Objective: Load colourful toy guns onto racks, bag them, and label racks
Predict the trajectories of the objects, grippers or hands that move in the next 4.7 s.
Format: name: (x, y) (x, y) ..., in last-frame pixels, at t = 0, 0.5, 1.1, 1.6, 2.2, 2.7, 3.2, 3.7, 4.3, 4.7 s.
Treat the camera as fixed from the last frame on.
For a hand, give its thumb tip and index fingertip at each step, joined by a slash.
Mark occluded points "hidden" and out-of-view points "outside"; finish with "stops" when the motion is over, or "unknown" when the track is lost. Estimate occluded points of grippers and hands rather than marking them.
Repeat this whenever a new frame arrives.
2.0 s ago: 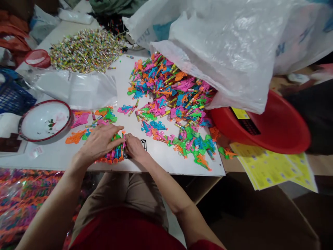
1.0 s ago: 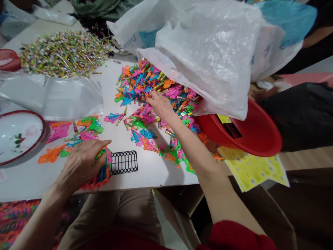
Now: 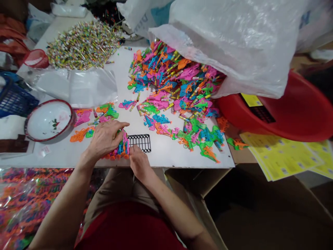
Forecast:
pink toy gun: hidden hidden (163, 98) (138, 125) (142, 131) (131, 136) (132, 138) (128, 147) hidden hidden
orange toy gun: hidden hidden hidden hidden hidden hidden hidden (154, 111) (144, 140) (126, 144)
left hand: (122, 131)/(128, 125) (122, 132)/(127, 125) (123, 132)/(127, 122) (127, 129)/(132, 127) (134, 129)/(132, 122) (130, 134)/(132, 124) (135, 137)/(133, 121) (133, 135)/(132, 125) (126, 129)/(125, 121) (126, 128)/(125, 119)
right hand: (133, 156)/(128, 155) (127, 161)/(122, 147) (167, 106)/(165, 104) (143, 133)/(143, 134) (131, 137)/(132, 138) (132, 139)/(129, 137) (131, 140)/(129, 137) (152, 114)/(149, 112) (134, 149)/(133, 148) (133, 153)/(128, 152)

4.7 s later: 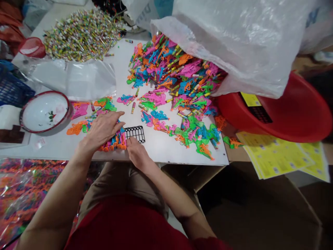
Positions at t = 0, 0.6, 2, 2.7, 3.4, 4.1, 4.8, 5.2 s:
blue toy gun: hidden hidden (139, 124) (134, 123) (127, 131) (126, 136) hidden hidden
pink toy gun: hidden hidden hidden hidden hidden (163, 88) (141, 121) (128, 141)
left hand: (124, 124)/(124, 114) (125, 124)/(123, 116) (124, 120)/(124, 115) (123, 120)/(125, 118) (131, 125)/(127, 112) (126, 124)/(128, 118) stops
right hand: (130, 148)/(125, 147) (132, 148)/(126, 136) (137, 130)/(136, 128) (132, 130)/(135, 131) (128, 132)/(124, 131) (158, 97)/(157, 95) unknown

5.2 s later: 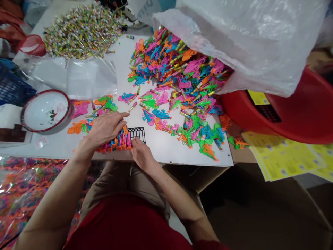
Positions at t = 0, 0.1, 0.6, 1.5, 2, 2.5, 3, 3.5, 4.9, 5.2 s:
green toy gun: hidden hidden hidden hidden (177, 90) (135, 128) (131, 135) (129, 136) hidden hidden
pink toy gun with gold candy tube: hidden hidden hidden hidden hidden hidden hidden (166, 95) (126, 144) (132, 142)
left hand: (126, 121)/(128, 114) (126, 121)/(128, 114) (126, 122)/(129, 116) (122, 112)/(124, 106) (105, 107)/(107, 101) (134, 125)/(131, 117) (136, 126)/(133, 114) (132, 126)/(132, 121) (132, 126)/(132, 119) (131, 129)/(132, 122)
right hand: (133, 148)/(128, 146) (133, 149)/(130, 140) (129, 150)/(126, 137) (178, 96)/(173, 95) (178, 94)/(174, 94) (134, 133)/(130, 131) (132, 134)/(128, 133) (173, 100)/(170, 98) (137, 153)/(131, 141) (133, 154)/(128, 143)

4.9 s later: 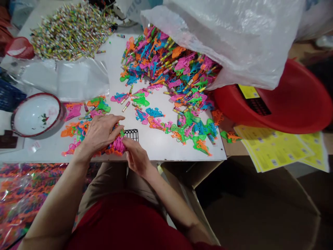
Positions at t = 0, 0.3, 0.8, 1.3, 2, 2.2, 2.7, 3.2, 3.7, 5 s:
black plastic rack: (131, 136) (133, 137) (130, 137) (130, 133) (134, 142) (128, 138) (131, 139) stops
pink toy gun with gold candy tube: (119, 143) (126, 141) (125, 140) (126, 138) (143, 124) (108, 107) (144, 131) (176, 141) (174, 147) (167, 132)
left hand: (124, 125)/(125, 118) (123, 128)/(125, 121) (122, 125)/(124, 118) (121, 120)/(122, 115) (136, 121)/(140, 114) (111, 115)/(118, 110) (130, 127)/(134, 118) (162, 138)/(158, 141) (158, 142)/(161, 134) (154, 172)/(154, 164)
right hand: (131, 151)/(123, 140) (128, 153)/(122, 142) (122, 153)/(126, 139) (128, 146)/(126, 141) (138, 129)/(136, 125) (131, 133)/(127, 130) (156, 132)/(153, 130) (174, 141)/(170, 133) (168, 145)/(164, 145) (155, 145)/(152, 140)

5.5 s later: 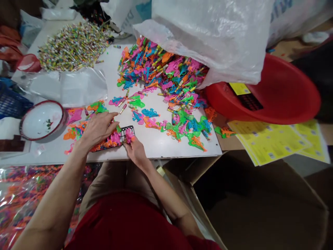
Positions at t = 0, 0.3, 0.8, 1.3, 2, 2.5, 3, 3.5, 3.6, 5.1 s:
black plastic rack: (126, 133) (127, 132) (130, 129) (130, 131) (123, 140) (123, 140) (123, 140) (123, 140) (123, 140) (122, 136)
pink toy gun with gold candy tube: (129, 138) (121, 138) (123, 136) (118, 139) (119, 142) (119, 142) hidden hidden hidden hidden
blue toy gun: (137, 117) (137, 117) (137, 117) (137, 117) (140, 117) (139, 122) (128, 130) (122, 138) (121, 136) (119, 133)
left hand: (119, 121)/(119, 113) (119, 121)/(121, 112) (119, 121)/(121, 114) (118, 123)/(120, 117) (124, 135)/(125, 124) (119, 128)/(121, 116) (128, 129)/(127, 113) (122, 127)/(124, 122) (121, 127)/(124, 121) (116, 123)/(123, 120)
right hand: (127, 143)/(126, 142) (128, 145)/(125, 144) (126, 144)/(123, 133) (121, 149)/(117, 140) (157, 125)/(152, 124) (142, 130)/(144, 130) (129, 137)/(123, 132) (125, 135)/(122, 133) (124, 135)/(122, 134) (126, 145)/(125, 144)

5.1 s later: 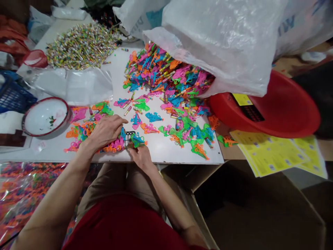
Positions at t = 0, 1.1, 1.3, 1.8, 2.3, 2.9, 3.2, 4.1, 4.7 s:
black plastic rack: (129, 138) (132, 132) (131, 133) (132, 140) (132, 140) (132, 140) (132, 140) (132, 140) (129, 138)
blue and green toy gun: (137, 140) (125, 135) (123, 134) (125, 139) (125, 139) hidden hidden hidden hidden
green and pink toy gun: hidden hidden hidden (183, 109) (161, 117) (127, 134) (124, 138) stops
orange and blue toy gun: hidden hidden hidden hidden hidden hidden (151, 126) (148, 130) (134, 144)
left hand: (121, 124)/(128, 122) (122, 123)/(127, 120) (122, 123)/(127, 121) (124, 127)/(128, 125) (124, 126)/(128, 125) (131, 132)/(130, 119) (129, 131)/(129, 120) (125, 126)/(127, 120) (125, 126)/(127, 120)
right hand: (129, 146)/(127, 145) (127, 149)/(125, 137) (125, 150)/(121, 138) (179, 113)/(174, 109) (155, 122)/(153, 119) (127, 136)/(124, 135) (159, 112)/(156, 108) (150, 137)/(152, 136) (130, 148)/(129, 149)

